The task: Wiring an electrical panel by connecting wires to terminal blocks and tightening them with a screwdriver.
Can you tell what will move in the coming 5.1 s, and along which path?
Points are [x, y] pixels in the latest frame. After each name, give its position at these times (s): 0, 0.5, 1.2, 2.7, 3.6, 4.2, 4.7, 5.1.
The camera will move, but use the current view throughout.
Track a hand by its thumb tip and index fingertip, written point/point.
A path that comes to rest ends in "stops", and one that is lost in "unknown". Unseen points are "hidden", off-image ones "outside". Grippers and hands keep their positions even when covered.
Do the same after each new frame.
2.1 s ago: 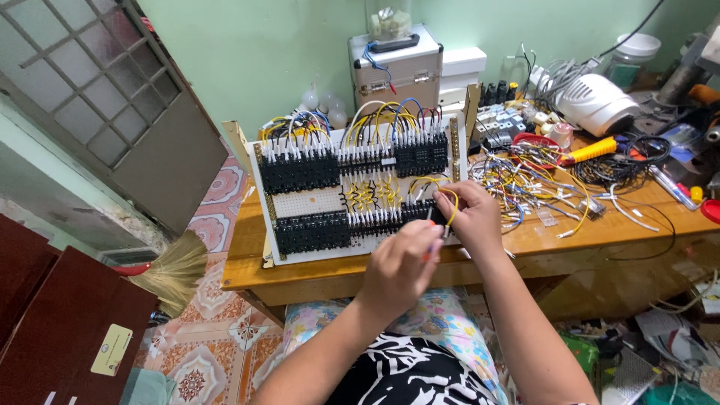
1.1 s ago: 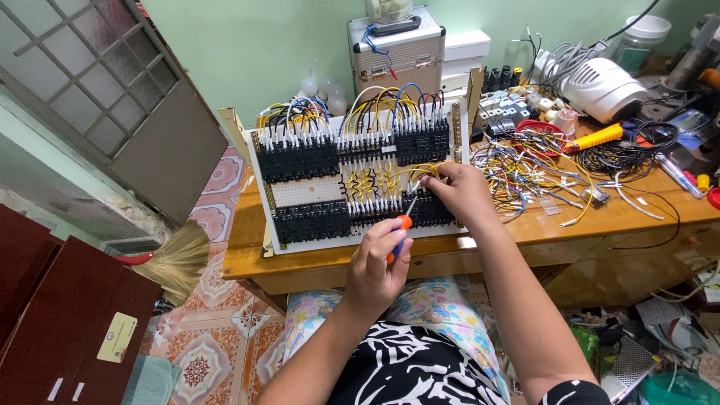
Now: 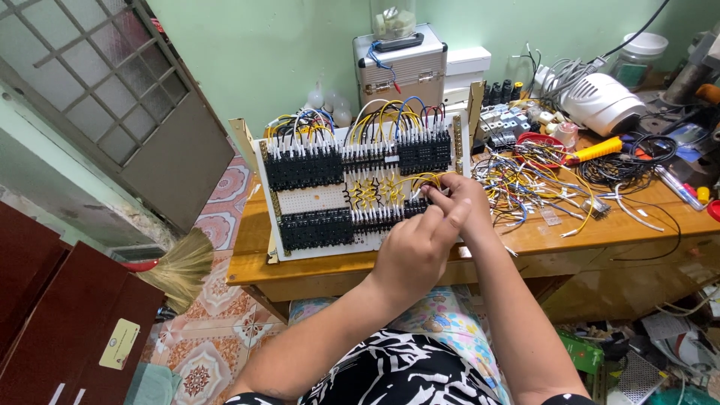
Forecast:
orange and blue screwdriver: [426, 221] [433, 214] [433, 233] [422, 299] [420, 224] [435, 235] [430, 237] [428, 240]
yellow wires with white ends: [426, 177] [428, 173] [425, 165] [435, 173] [432, 168] stops
left hand: [447, 226]/[463, 211] [462, 234]/[448, 197] [440, 238]/[441, 209] [430, 309]/[427, 287] [433, 242]/[440, 229] [455, 248]/[453, 240] [455, 258]/[447, 248] [448, 247]/[432, 239]
right hand: [426, 187]/[431, 188] [425, 184]/[427, 183] [423, 174]/[416, 179] [536, 175]/[525, 172] [417, 197]/[418, 197] [417, 195]/[424, 199] stops

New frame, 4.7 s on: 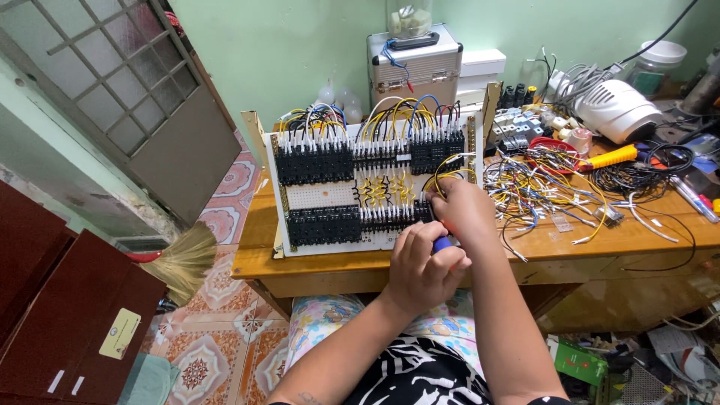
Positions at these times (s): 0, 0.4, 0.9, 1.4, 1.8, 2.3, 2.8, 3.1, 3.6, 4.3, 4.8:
orange and blue screwdriver: [442, 242] [440, 245] [443, 249] [443, 248] [432, 230] [446, 232] [321, 264] [347, 244] [404, 228] [429, 211] [426, 209]
yellow wires with white ends: [447, 169] [446, 171] [451, 172] [445, 162] [444, 152] [450, 153] [504, 171] hidden hidden hidden hidden
short black wire: [432, 177] [432, 177] [432, 177] [432, 177] [432, 177] [432, 177] [432, 177] [432, 177] [437, 161] [439, 161] [432, 163]
left hand: [467, 264]/[459, 253] [460, 253]/[444, 243] [453, 250]/[450, 235] [455, 246]/[448, 235] [446, 233]/[442, 219] [451, 226]/[450, 217] [303, 235]/[312, 242] [367, 247]/[351, 237] [426, 227]/[413, 218] [434, 216]/[437, 216] [446, 228]/[445, 201]
right hand: [431, 198]/[434, 199] [432, 197]/[437, 199] [432, 194]/[437, 195] [425, 188]/[439, 195] [427, 181]/[438, 184] [429, 177]/[436, 176] [489, 189]/[500, 186] [487, 177]/[493, 168] [424, 189]/[425, 186] [418, 183]/[422, 185] [420, 174]/[423, 179]

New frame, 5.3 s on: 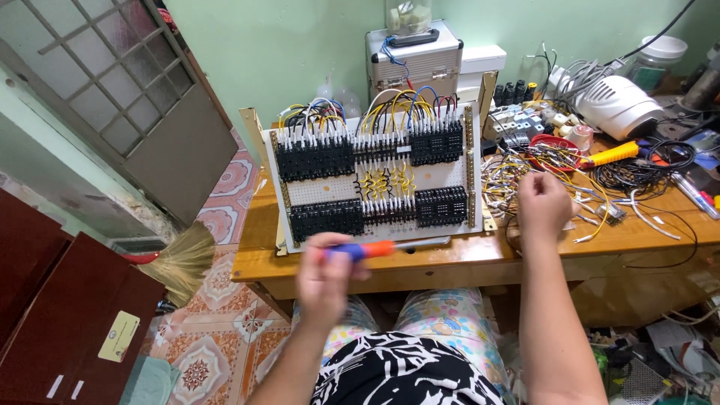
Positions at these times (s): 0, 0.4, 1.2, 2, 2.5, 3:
orange and blue screwdriver: [369, 250] [234, 230] [254, 224] [261, 226] [262, 225] [254, 229]
left hand: [345, 258]/[349, 241] [256, 245]/[245, 219] [269, 224]/[274, 226] [278, 228]/[280, 228] [278, 229]/[281, 226] [269, 230]/[242, 215]
right hand: [524, 178]/[523, 183] [506, 176]/[513, 164] [466, 192]/[482, 172] [439, 204]/[471, 170] [438, 204]/[470, 171] [481, 193]/[484, 178]

